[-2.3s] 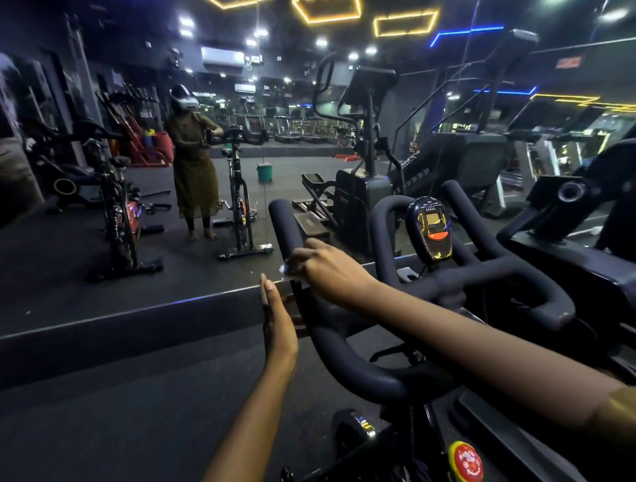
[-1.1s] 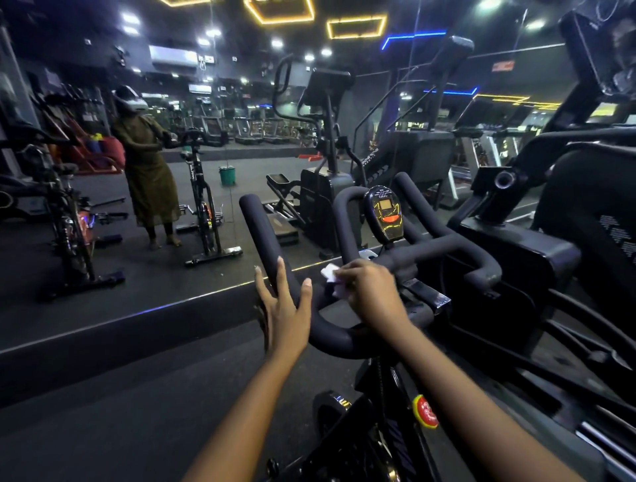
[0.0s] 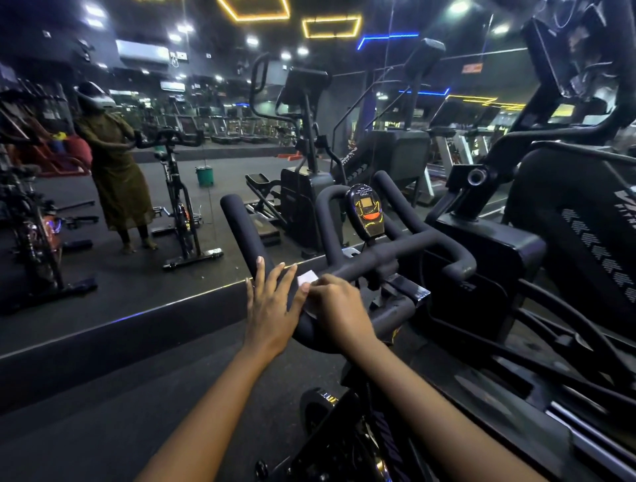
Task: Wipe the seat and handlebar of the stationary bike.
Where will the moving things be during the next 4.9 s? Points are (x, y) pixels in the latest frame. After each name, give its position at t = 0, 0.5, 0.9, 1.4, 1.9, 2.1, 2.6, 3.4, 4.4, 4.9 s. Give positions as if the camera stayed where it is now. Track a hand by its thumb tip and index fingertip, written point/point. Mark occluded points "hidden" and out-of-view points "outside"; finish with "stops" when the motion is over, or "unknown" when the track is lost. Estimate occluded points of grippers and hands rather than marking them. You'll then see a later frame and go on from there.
small white wipe: (307, 279) (332, 272) (314, 320) (373, 314) (405, 306) (362, 313) (364, 304) (387, 295) (405, 300) (409, 296)
left hand: (304, 286)/(294, 260) (303, 309)/(298, 270) (311, 318)/(317, 285) (318, 329)/(322, 299) (351, 328)/(354, 295) (350, 329)/(355, 291) (348, 330)/(355, 297) (345, 339)/(358, 315) (382, 336)/(386, 285) (389, 334)/(382, 296)
right hand: (306, 305)/(303, 304) (329, 287)/(327, 281) (309, 342)/(303, 332) (373, 339)/(370, 317) (414, 328)/(411, 304) (370, 322)/(368, 307) (372, 309)/(369, 300) (395, 299)/(387, 288) (410, 326)/(412, 299) (417, 314)/(412, 288)

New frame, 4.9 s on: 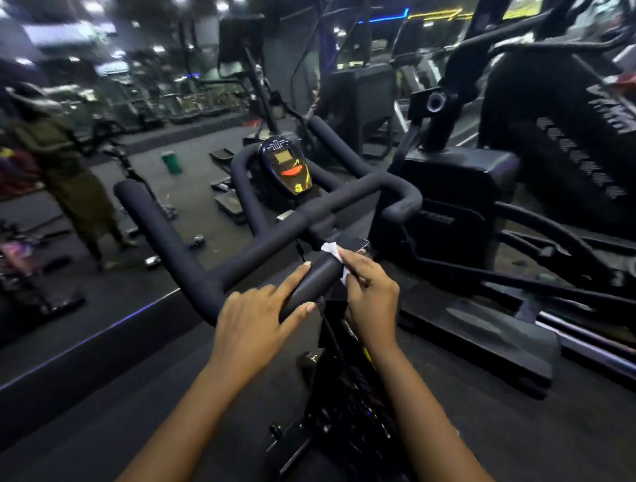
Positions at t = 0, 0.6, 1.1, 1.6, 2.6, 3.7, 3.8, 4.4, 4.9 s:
small white wipe: (334, 253) (338, 263) (290, 219) (230, 252) (252, 235) (244, 189) (232, 176) (300, 206) (306, 206)
left hand: (311, 301)/(306, 260) (318, 289)/(306, 253) (236, 260)/(185, 239) (225, 260)/(182, 247) (223, 240)/(189, 214) (240, 248)/(215, 223) stops
right hand: (348, 271)/(333, 245) (347, 278)/(341, 258) (296, 220)/(289, 212) (239, 271)/(230, 267) (268, 243)/(256, 238) (256, 192)/(247, 189) (241, 180)/(238, 180) (315, 218)/(302, 210) (314, 215)/(310, 207)

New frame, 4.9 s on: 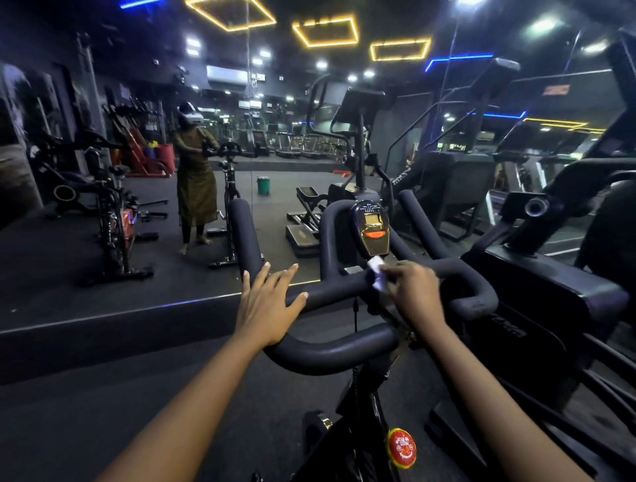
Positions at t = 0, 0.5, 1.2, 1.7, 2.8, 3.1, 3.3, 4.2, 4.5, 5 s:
small white wipe: (378, 269) (356, 276) (363, 233) (372, 208) (352, 213) (378, 231) (373, 228) (325, 208) (324, 203) (324, 244)
left hand: (303, 286)/(294, 255) (319, 280)/(299, 245) (357, 261)/(331, 223) (357, 262)/(331, 223) (356, 261)/(330, 223) (356, 262)/(330, 224) (356, 262)/(329, 223) (354, 263)/(326, 229) (352, 259)/(322, 222) (333, 278)/(307, 234)
right hand: (382, 280)/(381, 272) (357, 289)/(356, 276) (376, 252)/(362, 238) (382, 227)/(373, 210) (373, 230)/(358, 212) (391, 249)/(378, 234) (386, 243)/(379, 225) (332, 211)/(336, 208) (339, 206)/(337, 203) (342, 268)/(331, 266)

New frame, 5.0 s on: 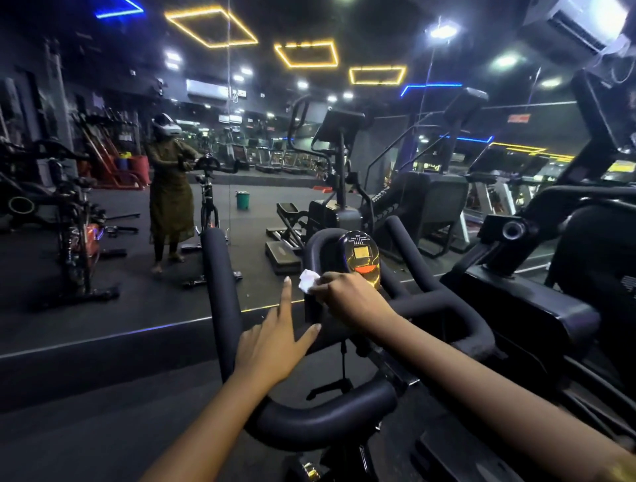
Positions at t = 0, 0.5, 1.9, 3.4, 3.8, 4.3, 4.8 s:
small white wipe: (309, 281) (380, 233) (381, 316) (390, 346) (395, 385) (408, 372) (404, 358)
left hand: (320, 321)/(289, 270) (349, 309)/(324, 263) (350, 324)/(334, 279) (349, 370)/(346, 309) stops
right hand: (329, 309)/(317, 306) (384, 254)/(384, 238) (392, 335)/(378, 316) (399, 361)/(383, 349) (406, 379)/(392, 377) (428, 387)/(411, 377) (421, 377)/(406, 360)

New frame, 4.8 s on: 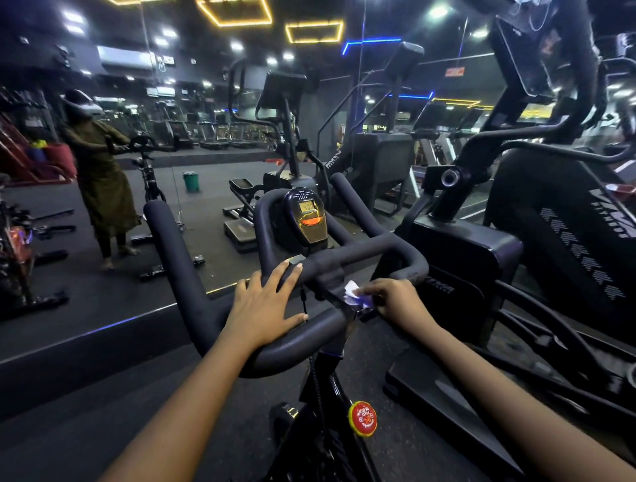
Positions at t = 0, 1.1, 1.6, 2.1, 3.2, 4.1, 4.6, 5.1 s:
small white wipe: (354, 292) (401, 372) hidden hidden hidden outside outside (482, 257)
left hand: (307, 309)/(299, 257) (307, 338)/(306, 288) outside unknown
right hand: (370, 304)/(356, 293) (417, 387)/(401, 369) unknown

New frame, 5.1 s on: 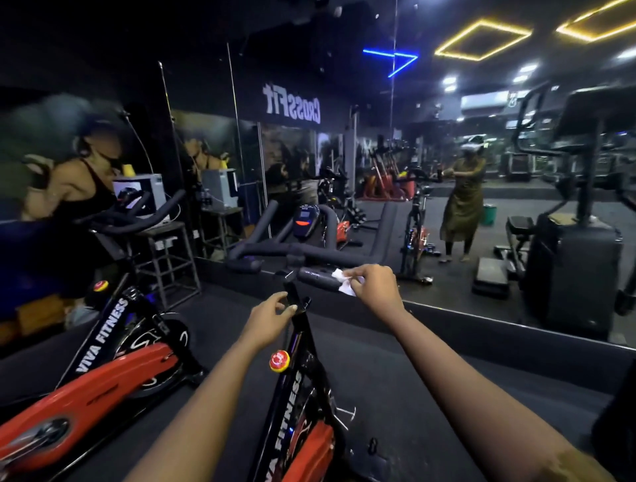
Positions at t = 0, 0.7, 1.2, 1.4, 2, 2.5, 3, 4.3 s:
small white wipe: (344, 281) (308, 273) (305, 276) (332, 283) (346, 277) (357, 275) (356, 270) (338, 251)
left hand: (295, 307)/(287, 294) (295, 273)/(302, 268) (298, 272)/(303, 267) (303, 273)/(302, 268) (330, 288)/(324, 262) (337, 286)/(335, 271) stops
right hand: (356, 279)/(344, 274) (319, 279)/(311, 278) (311, 279)/(306, 280) (340, 281)/(331, 283) (355, 283)/(344, 278) (370, 281)/(361, 275) (368, 273)/(359, 269) (352, 251)/(342, 252)

